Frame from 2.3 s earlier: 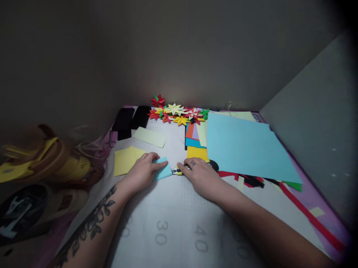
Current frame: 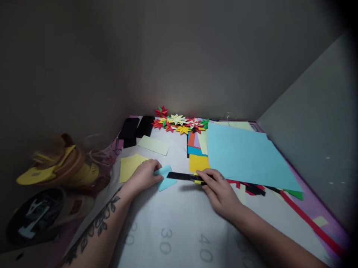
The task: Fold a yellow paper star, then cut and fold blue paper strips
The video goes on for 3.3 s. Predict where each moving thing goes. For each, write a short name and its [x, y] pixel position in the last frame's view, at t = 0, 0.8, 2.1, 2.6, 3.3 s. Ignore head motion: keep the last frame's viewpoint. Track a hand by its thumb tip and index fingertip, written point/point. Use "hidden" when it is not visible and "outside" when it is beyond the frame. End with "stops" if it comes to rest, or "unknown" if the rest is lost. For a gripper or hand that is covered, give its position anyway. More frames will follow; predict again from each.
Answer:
yellow and black utility knife: [199, 179] [206, 173] [202, 171] [193, 170] [195, 178]
small folded light blue paper: [165, 177] [171, 170] [167, 173] stops
left hand: [160, 176]/[159, 171] [173, 181]/[173, 175] [161, 169]/[169, 168] [159, 171]/[169, 167] [160, 173]/[170, 168]
right hand: [206, 185]/[196, 172] [213, 177]/[205, 166] [205, 176]/[193, 167] [197, 175]/[185, 169] [198, 182]/[185, 174]

